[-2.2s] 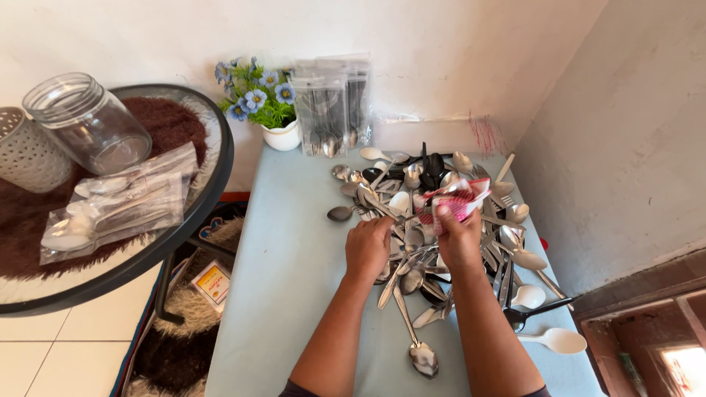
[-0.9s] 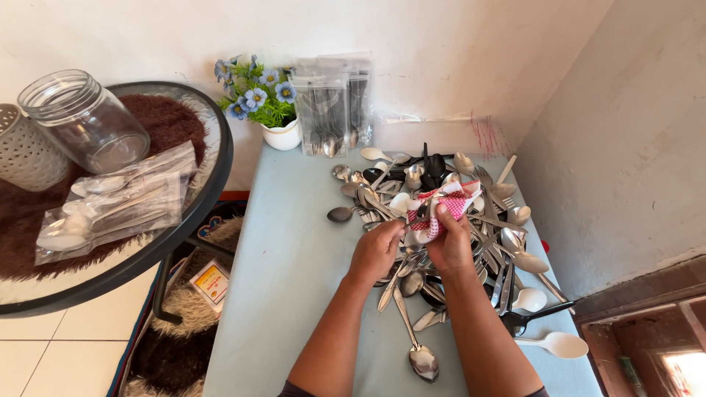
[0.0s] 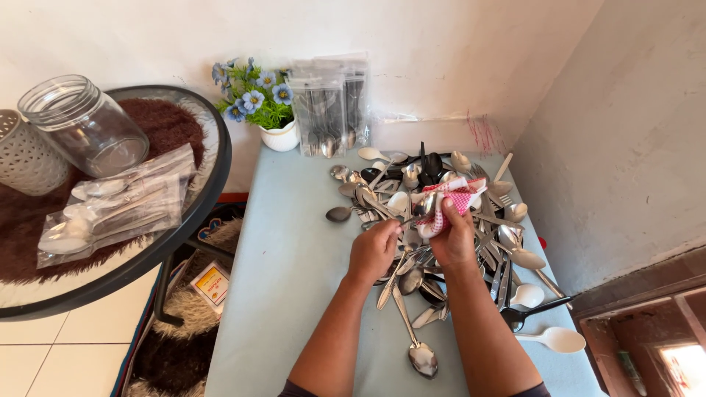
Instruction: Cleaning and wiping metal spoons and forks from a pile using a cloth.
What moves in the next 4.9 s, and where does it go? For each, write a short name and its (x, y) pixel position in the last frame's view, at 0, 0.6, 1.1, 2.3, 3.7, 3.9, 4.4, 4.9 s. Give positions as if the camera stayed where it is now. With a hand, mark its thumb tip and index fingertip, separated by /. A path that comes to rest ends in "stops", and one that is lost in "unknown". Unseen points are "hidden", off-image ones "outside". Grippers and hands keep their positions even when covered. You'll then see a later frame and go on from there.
pink and white checkered cloth: (450, 204) (440, 203) (442, 204) (435, 207) (447, 201) (448, 198) (400, 221) (387, 247)
shiny metal spoon: (404, 222) (404, 223) (403, 225) (423, 206) (424, 220) (428, 216) (391, 230) (347, 227)
left hand: (399, 230)/(402, 228) (398, 229)/(401, 226) (399, 231)/(403, 227) (400, 230)/(401, 227) (412, 236)/(413, 234) (415, 239)/(409, 240) (380, 212)/(388, 209) (331, 210)/(343, 213)
right hand: (446, 197)/(447, 192) (430, 202)/(437, 196) (444, 197)/(445, 193) (417, 206)/(428, 196) (431, 202)/(441, 193) (435, 202)/(445, 194) (384, 240)/(392, 218) (380, 262)/(376, 238)

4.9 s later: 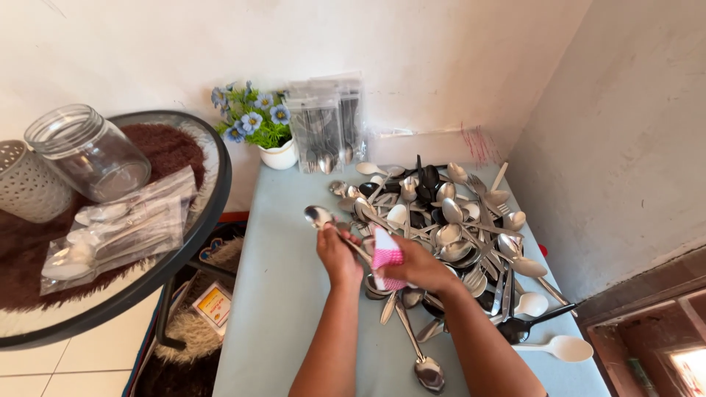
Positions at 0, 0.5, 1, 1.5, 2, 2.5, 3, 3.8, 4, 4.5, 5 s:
pink and white checkered cloth: (386, 258) (415, 217) (427, 213) (453, 207) (462, 206) (458, 207) (437, 211) (396, 252) (397, 248) (390, 252) (432, 215)
shiny metal spoon: (345, 239) (401, 232) (407, 234) (347, 238) (297, 243) stops
darker metal spoon: (353, 223) (353, 223) (353, 223) (353, 223) (353, 223) (368, 215) (391, 234) (394, 249) (394, 243) (368, 236) (390, 242)
left hand: (330, 224)/(342, 226) (399, 234)/(407, 238) (404, 244)/(412, 239) (354, 231)/(353, 226) (314, 231)/(297, 216) (340, 228)/(344, 220) (343, 223)/(342, 220) (363, 225)/(363, 221) (361, 225)/(359, 218) (354, 221)/(363, 223) (383, 230)/(384, 224)
right hand: (380, 274)/(375, 250) (392, 231)/(408, 207) (401, 223)/(416, 207) (432, 212)/(451, 197) (442, 209)/(466, 193) (440, 208)/(461, 195) (417, 222)/(436, 194) (388, 268)/(383, 242) (388, 267)/(385, 244) (385, 270)/(384, 244) (438, 209)/(430, 200)

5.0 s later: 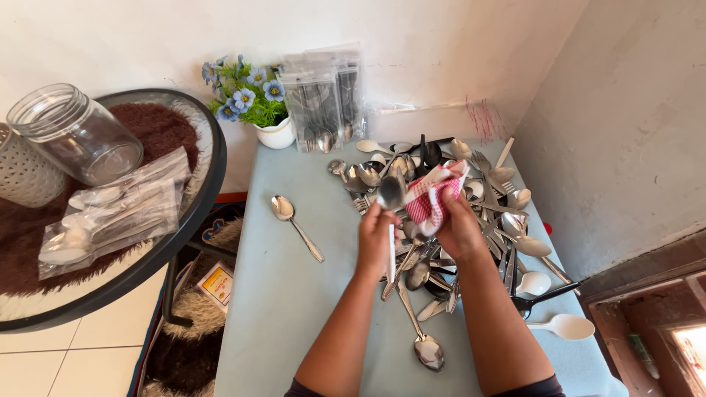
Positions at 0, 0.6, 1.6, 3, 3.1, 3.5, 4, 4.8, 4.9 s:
pink and white checkered cloth: (435, 195) (437, 189) (445, 186) (440, 190) (443, 193) (448, 188) (473, 187) stops
darker metal spoon: (392, 224) (411, 217) (412, 212) (408, 209) (411, 212) (409, 213) (421, 212) stops
left hand: (384, 211)/(385, 205) (413, 225)/(412, 203) (415, 227)/(415, 202) (404, 217)/(408, 213) (406, 218)/(410, 213) (406, 219)/(410, 215) (408, 222)/(415, 218) (395, 220)/(402, 214) (397, 221)/(404, 215)
right hand: (441, 189)/(433, 179) (411, 204)/(425, 181) (421, 196)/(440, 176) (449, 188)/(434, 180) (435, 193)/(435, 184) (453, 188)/(451, 175) (457, 186)/(473, 171) (451, 185)/(462, 173) (451, 185)/(459, 175)

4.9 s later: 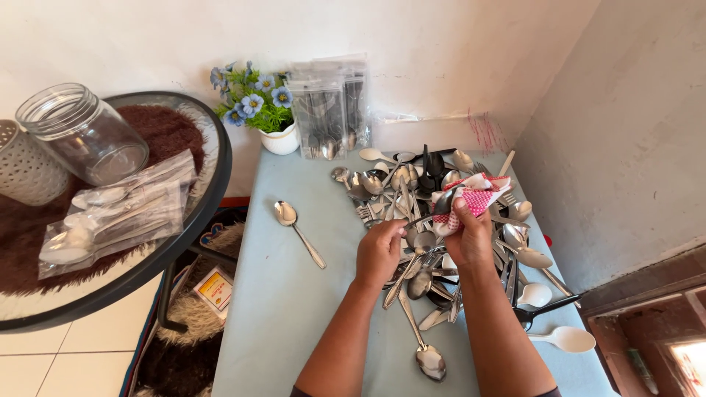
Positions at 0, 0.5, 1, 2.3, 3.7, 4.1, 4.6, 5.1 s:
pink and white checkered cloth: (471, 200) (469, 202) (478, 200) (483, 200) (461, 199) (460, 200) (455, 203) (465, 199)
darker metal spoon: (418, 222) (419, 225) (321, 209) (303, 215) stops
large shiny metal spoon: hidden hidden hidden (372, 206) (349, 188) (344, 179) (434, 217) (423, 221)
left hand: (399, 231)/(407, 225) (402, 235)/(408, 233) (329, 229)/(323, 206) (382, 232)/(376, 214) (345, 210)/(343, 203) (346, 210)/(344, 203) (420, 239)/(417, 230) (410, 237)/(415, 239)
right hand: (454, 197)/(462, 187) (450, 198)/(460, 190) (475, 195)/(488, 186) (479, 193)/(492, 185) (455, 197)/(466, 187) (457, 194)/(469, 185) (437, 205)/(458, 189) (433, 200)/(459, 185)

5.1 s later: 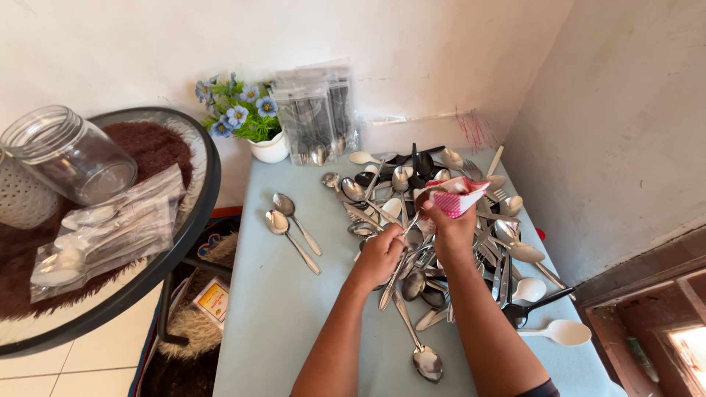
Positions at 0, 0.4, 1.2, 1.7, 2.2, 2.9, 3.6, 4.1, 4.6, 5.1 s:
pink and white checkered cloth: (452, 198) (431, 206) (448, 197) (447, 194) (433, 205) (446, 200) (448, 200) (454, 201) (440, 205) (407, 213)
large shiny metal spoon: (413, 223) (407, 222) (414, 231) (415, 226) (399, 221) (405, 224) (410, 225) (416, 226) (413, 218) (397, 204)
left hand: (401, 239)/(406, 241) (403, 238)/(411, 237) (407, 245)/(412, 248) (405, 240)/(415, 249) (392, 231)/(400, 231) (391, 238)/(405, 229) (395, 239)/(407, 231) (405, 243)/(416, 235) (405, 240)/(411, 229) (392, 230)/(396, 229)
right hand: (421, 201)/(446, 185) (439, 201)/(446, 186) (423, 204)/(448, 187) (421, 203)/(447, 184) (441, 198)/(425, 191) (427, 203)/(430, 197) (431, 199)/(437, 193) (438, 197)/(442, 192) (416, 206)/(433, 195) (402, 219)/(403, 198)

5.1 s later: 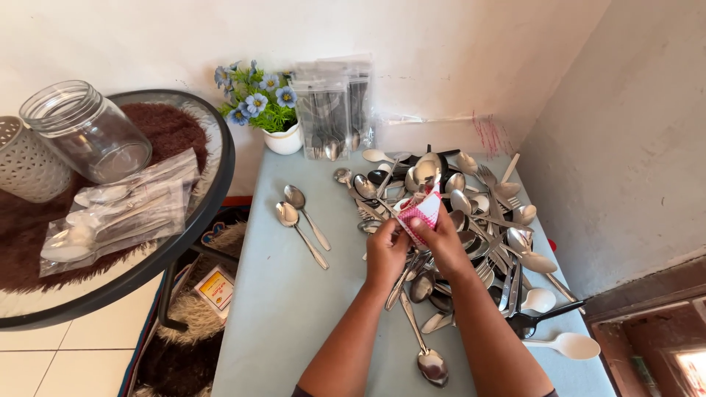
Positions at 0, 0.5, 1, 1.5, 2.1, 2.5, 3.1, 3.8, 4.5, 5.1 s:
pink and white checkered cloth: (421, 212) (449, 209) (466, 204) (461, 206) (466, 205) (459, 205) (468, 205) (471, 207) (470, 206) (479, 205)
large shiny metal spoon: (413, 202) (425, 214) (424, 223) (430, 225) (427, 226) (415, 220) (422, 226) (429, 227) (303, 218) (313, 219)
left hand: (406, 227)/(410, 227) (419, 245)/(421, 234) (407, 235)/(414, 230) (418, 237)/(430, 234) (413, 239)/(423, 238) (402, 234)/(412, 231) (413, 237)/(423, 234) (415, 241)/(425, 236) (317, 235)/(299, 213) (389, 254)/(382, 230)
right hand: (416, 218)/(418, 196) (429, 209)/(446, 196) (449, 201)/(456, 196) (443, 205)/(447, 198) (450, 199)/(457, 194) (483, 197)/(459, 184) (456, 197)/(457, 194) (452, 199)/(460, 192) (463, 197)/(468, 192) (471, 196)/(474, 192)

